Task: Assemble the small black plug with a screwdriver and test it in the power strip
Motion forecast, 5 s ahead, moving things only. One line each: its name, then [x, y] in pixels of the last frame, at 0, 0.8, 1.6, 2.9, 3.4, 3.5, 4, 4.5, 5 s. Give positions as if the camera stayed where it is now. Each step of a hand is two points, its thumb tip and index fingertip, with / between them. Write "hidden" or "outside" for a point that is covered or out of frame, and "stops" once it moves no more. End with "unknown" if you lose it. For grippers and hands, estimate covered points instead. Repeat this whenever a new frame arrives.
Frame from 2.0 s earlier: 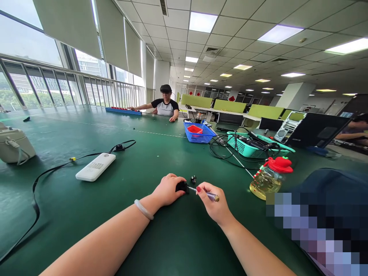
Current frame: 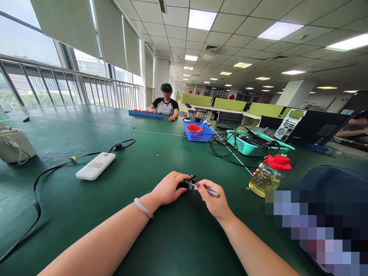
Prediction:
small screwdriver: [207, 190] [208, 181] [205, 184] stops
black plug housing: [183, 186] [183, 186] [184, 185] [87, 191] [90, 189] [91, 188] [88, 190] [88, 190] [90, 186]
right hand: [197, 183]/[196, 191] [209, 171]/[201, 177] [209, 171]/[200, 182] [220, 168]/[207, 179] stops

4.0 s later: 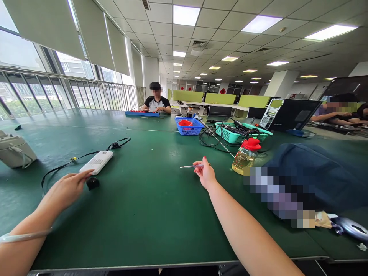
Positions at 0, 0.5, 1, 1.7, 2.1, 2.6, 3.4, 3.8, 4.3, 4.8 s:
small screwdriver: [194, 166] [194, 166] [193, 166] [193, 166] [198, 162] [183, 182] [181, 186] [178, 192] [183, 182] [182, 189]
black plug housing: [93, 183] [93, 183] [94, 180] [112, 176] [172, 170] [170, 172] [172, 174] stops
left hand: [86, 177]/[91, 170] [78, 180]/[79, 169] [91, 183]/[100, 170] [115, 177]/[118, 171] [171, 172]/[175, 166] [171, 175]/[174, 162] [172, 176]/[177, 169] stops
right hand: [204, 154]/[195, 164] [204, 154]/[195, 164] [204, 154]/[194, 164] [203, 155]/[194, 164] [199, 158]/[194, 162] [175, 180]/[180, 186] [172, 184]/[177, 188] [170, 195]/[175, 194] [175, 179]/[179, 186] [171, 191]/[177, 191]

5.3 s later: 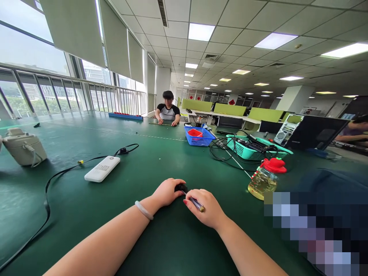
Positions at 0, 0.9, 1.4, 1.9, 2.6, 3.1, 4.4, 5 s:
small screwdriver: [195, 202] [195, 204] [193, 207] [195, 204] [196, 201] [205, 186] [203, 186] [206, 190]
right hand: [185, 200]/[189, 206] [187, 199]/[189, 206] [187, 203]/[187, 206] [188, 200]/[189, 204] [189, 198]/[190, 202] [200, 183]/[201, 187] [201, 181]/[198, 188] [202, 185]/[201, 193]

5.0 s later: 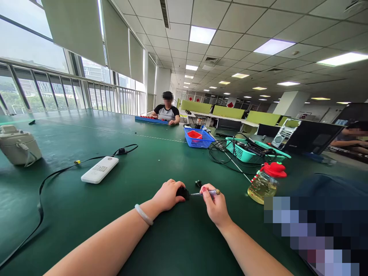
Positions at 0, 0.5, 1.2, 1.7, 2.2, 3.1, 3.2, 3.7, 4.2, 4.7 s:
small screwdriver: [206, 193] [203, 195] [201, 194] [194, 201] [197, 201] [194, 198] [194, 198] [192, 198] [193, 196] [190, 199]
right hand: [203, 188]/[201, 197] [198, 191]/[197, 199] [198, 191]/[198, 195] [191, 200]/[191, 203] [194, 199]/[191, 202] [192, 199]/[189, 194] [193, 198]/[191, 190] [192, 200]/[188, 196] [193, 197]/[191, 195] [188, 200]/[187, 199]

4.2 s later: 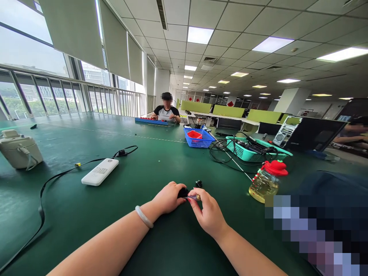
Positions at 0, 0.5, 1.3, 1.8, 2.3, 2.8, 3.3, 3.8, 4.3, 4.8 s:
small screwdriver: [193, 197] [190, 200] [198, 191] [215, 182] [215, 181] [211, 183] [212, 186] [213, 188] stops
black plug housing: [183, 193] [183, 193] [185, 194] [184, 194] [184, 194] [178, 190] [182, 197] [178, 200] [106, 195] [95, 185]
left hand: [186, 200]/[186, 188] [182, 198]/[187, 189] [185, 199]/[187, 189] [178, 186]/[186, 180] [180, 187]/[183, 187] [182, 194]/[182, 189] [187, 202]/[191, 196] [182, 205]/[184, 200] [113, 196]/[116, 191] [99, 187]/[102, 180]
right hand: [193, 198]/[191, 196] [188, 201]/[186, 199] [198, 190]/[197, 190] [219, 181]/[219, 180] [219, 177]/[220, 179] [214, 178]/[214, 181] stops

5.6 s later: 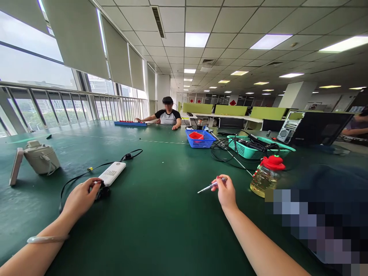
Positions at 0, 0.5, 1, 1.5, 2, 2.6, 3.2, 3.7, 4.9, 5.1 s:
left hand: [100, 182]/[101, 181] [101, 183]/[102, 184] [103, 184]/[105, 183] [103, 184]/[106, 180] [106, 186]/[103, 181] [108, 187]/[107, 183] [109, 188]/[109, 186] [94, 190]/[99, 184] [89, 199]/[96, 191] [92, 195]/[96, 188]

